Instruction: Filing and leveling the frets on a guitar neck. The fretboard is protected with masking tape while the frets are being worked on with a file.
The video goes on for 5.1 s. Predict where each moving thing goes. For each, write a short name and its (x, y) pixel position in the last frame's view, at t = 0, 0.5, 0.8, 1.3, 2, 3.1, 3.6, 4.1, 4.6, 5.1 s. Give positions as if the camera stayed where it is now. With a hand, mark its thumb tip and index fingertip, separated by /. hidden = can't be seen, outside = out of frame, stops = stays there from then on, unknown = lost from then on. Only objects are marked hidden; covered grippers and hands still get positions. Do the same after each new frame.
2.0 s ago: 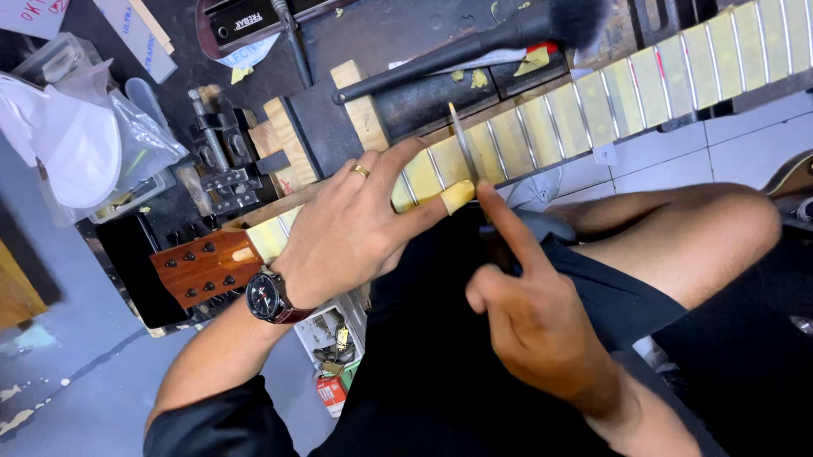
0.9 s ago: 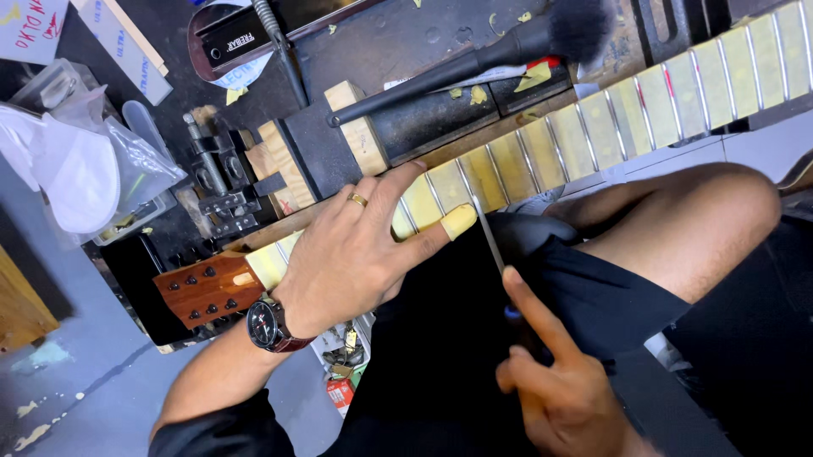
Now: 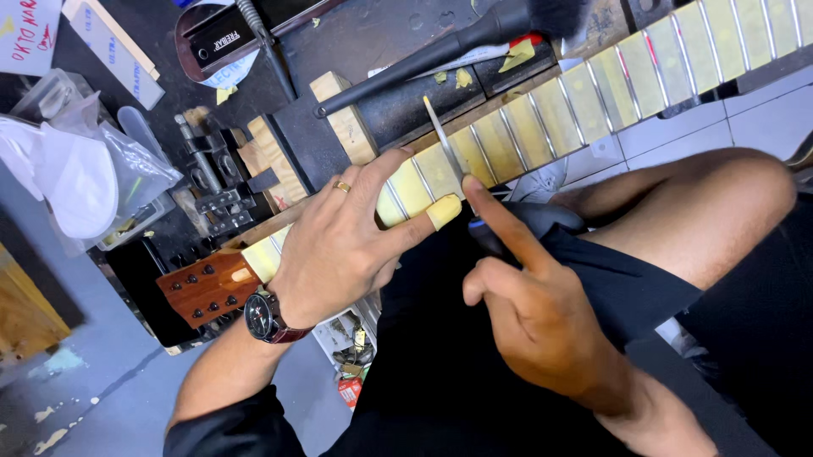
fret file with black and blue handle: (471, 209) (500, 274) (480, 231) (507, 248) (502, 280) (478, 219) (484, 243) (495, 264) (502, 276) (504, 279)
left hand: (393, 210)/(430, 207) (389, 208)/(433, 207) (388, 215)/(432, 207) (368, 217)/(436, 205) (398, 216)/(437, 202) (390, 223)/(436, 200) (389, 220)/(437, 201) (386, 215)/(443, 192) (390, 220)/(445, 193) (392, 214)/(443, 195)
right hand: (498, 281)/(484, 315) (514, 330)/(502, 363) (505, 298)/(491, 327) (527, 301)/(519, 345) (519, 331)/(500, 353) (501, 295)/(488, 322) (510, 309)/(496, 341) (515, 321)/(504, 359) (519, 333)/(502, 361) (523, 335)/(513, 368)

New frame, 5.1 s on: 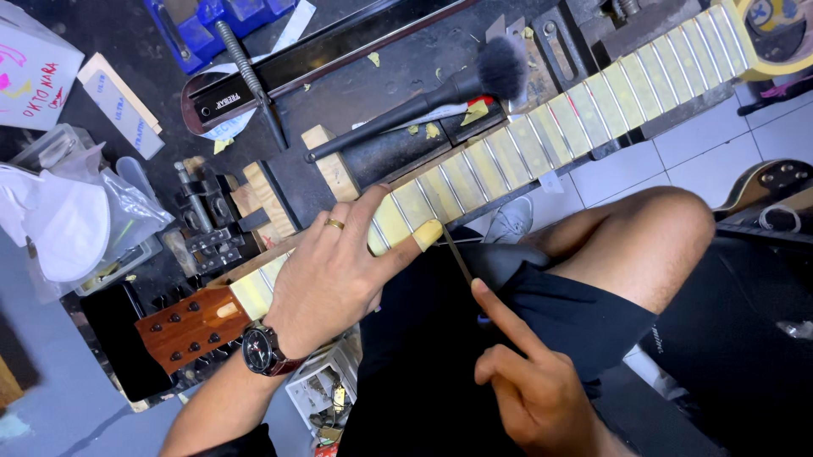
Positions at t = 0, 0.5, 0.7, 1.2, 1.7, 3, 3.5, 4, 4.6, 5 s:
fret file with black and blue handle: (478, 302) (470, 290) (464, 269) (465, 273) (467, 285) (469, 279) (447, 238) (482, 307) (468, 279) (485, 297)
left hand: (375, 248)/(419, 228) (373, 245)/(425, 221) (373, 252)/(428, 225) (377, 247)/(424, 229) (371, 258)/(426, 226) (383, 240)/(415, 236) (372, 253)/(408, 241) (386, 243)/(409, 243) (398, 249)/(401, 240) (375, 243)/(411, 234)
right hand: (498, 354)/(490, 386) (493, 335)/(490, 377) (489, 323)/(486, 364) (487, 323)/(475, 356) (490, 338)/(480, 371) (489, 330)/(484, 280) (477, 307)/(470, 251) (498, 346)/(490, 294) (494, 329)/(483, 289) (494, 345)/(482, 307)

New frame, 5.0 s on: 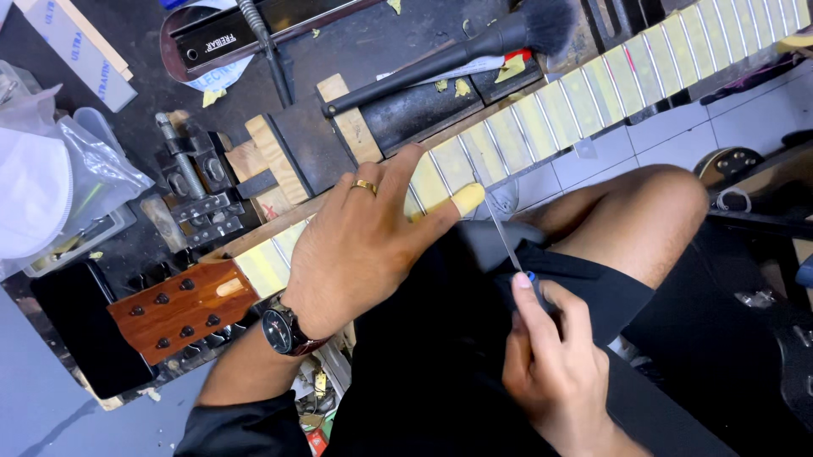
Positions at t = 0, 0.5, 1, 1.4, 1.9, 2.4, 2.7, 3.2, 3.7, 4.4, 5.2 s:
fret file with black and blue handle: (517, 265) (503, 232) (494, 214) (497, 218) (522, 273) (497, 222) (499, 225) (715, 255) (648, 252) (678, 269) (506, 281)
left hand: (404, 207)/(449, 195) (402, 198)/(447, 191) (410, 199)/(438, 197) (417, 195)/(440, 195) (394, 195)/(451, 192) (406, 204)/(459, 197) (411, 205)/(446, 194) (424, 209)/(421, 181) (431, 201)/(430, 175) (426, 200)/(448, 212) (442, 207)/(432, 184)
right hand: (526, 315)/(517, 276) (517, 296)/(500, 243) (521, 310)/(499, 238) (519, 308)/(501, 238) (539, 334)/(517, 278) (521, 301)/(505, 245) (514, 290)/(498, 232) (681, 301)/(742, 267) (639, 298)/(671, 257) (648, 316)/(683, 262) (526, 327)/(524, 278)

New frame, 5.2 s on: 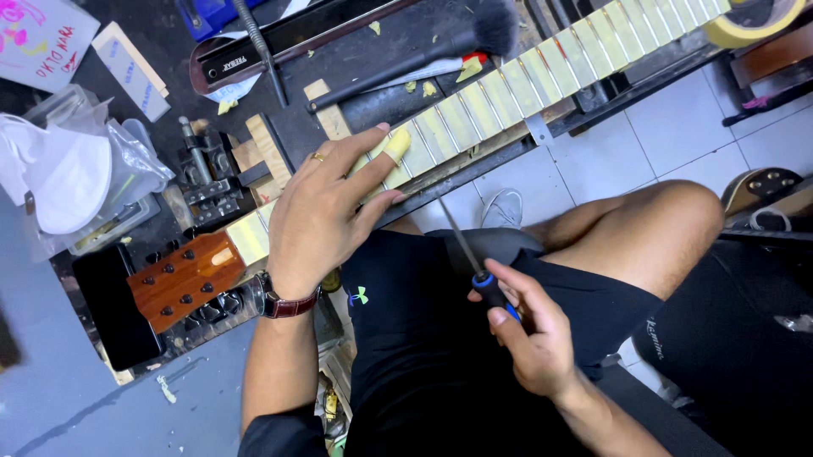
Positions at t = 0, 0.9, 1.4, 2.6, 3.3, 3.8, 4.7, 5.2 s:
fret file with black and blue handle: (475, 265) (488, 232) hidden (527, 225) (543, 224) (638, 301) (562, 238) hidden
left hand: (400, 185)/(389, 163) (413, 209)/(384, 157) (404, 210)/(376, 138) (408, 182)/(397, 119) (419, 185)/(401, 117) (423, 179)/(403, 112) (413, 206)/(392, 118) (421, 210)/(401, 133)
right hand: (495, 309)/(493, 263) (492, 243)/(501, 241) (494, 251)/(497, 239) (508, 251)/(513, 233) (521, 238)/(534, 232) (593, 305)/(606, 286) (551, 265)/(561, 260) (505, 263)/(512, 256)

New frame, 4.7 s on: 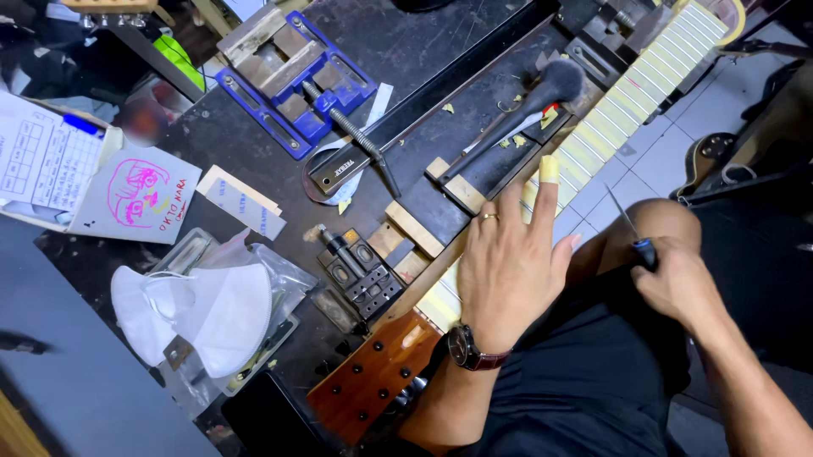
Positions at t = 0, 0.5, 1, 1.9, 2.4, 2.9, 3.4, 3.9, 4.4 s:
fret file with black and blue handle: (638, 236) hidden hidden hidden (502, 270) (648, 273) (612, 258) stops
left hand: (571, 237)/(545, 170) (577, 239)/(551, 181) (567, 229)/(541, 180) (584, 222)/(535, 189) (553, 213)/(532, 182) (547, 234)/(522, 203) (509, 240)/(547, 220) (514, 240)/(546, 218) (505, 238)/(552, 218)
right hand: (641, 261)/(644, 255) (583, 277)/(584, 269) (515, 281)/(513, 277) (481, 251)/(479, 246) (509, 289)/(505, 261) (679, 314)/(662, 270) (645, 292)/(626, 268) (637, 293)/(614, 255) (639, 289)/(621, 259)

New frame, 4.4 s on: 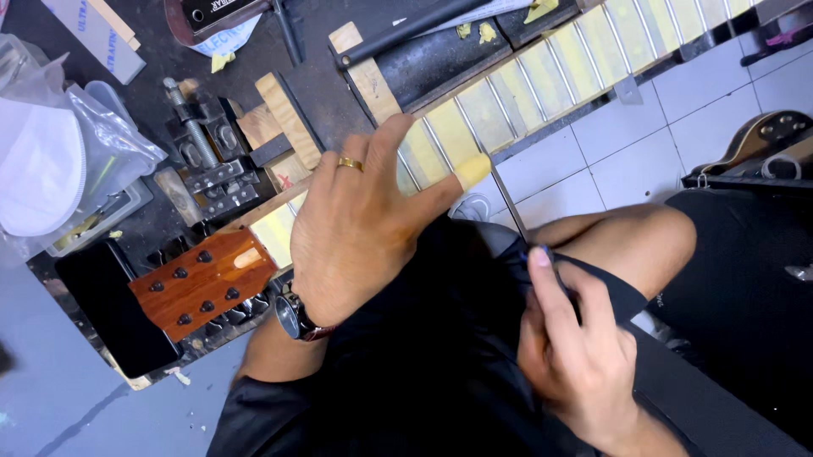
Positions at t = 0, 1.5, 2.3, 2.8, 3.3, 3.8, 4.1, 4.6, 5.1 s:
fret file with black and blue handle: (525, 236) (494, 184) (528, 247) (513, 211) (535, 212) (495, 155) (508, 189) (495, 161) (494, 154)
left hand: (389, 173)/(455, 166) (435, 182)/(447, 171) (431, 174)/(455, 165) (434, 173)/(449, 171) (417, 166)/(450, 169) (411, 163)/(448, 167) stops
right hand: (539, 284)/(528, 245) (511, 254)/(501, 195) (540, 290)/(527, 251) (522, 257)/(522, 221) (560, 269)/(566, 216) (525, 226)/(521, 170) (534, 243)/(529, 199) (526, 224)/(522, 175) (522, 227)/(521, 170)

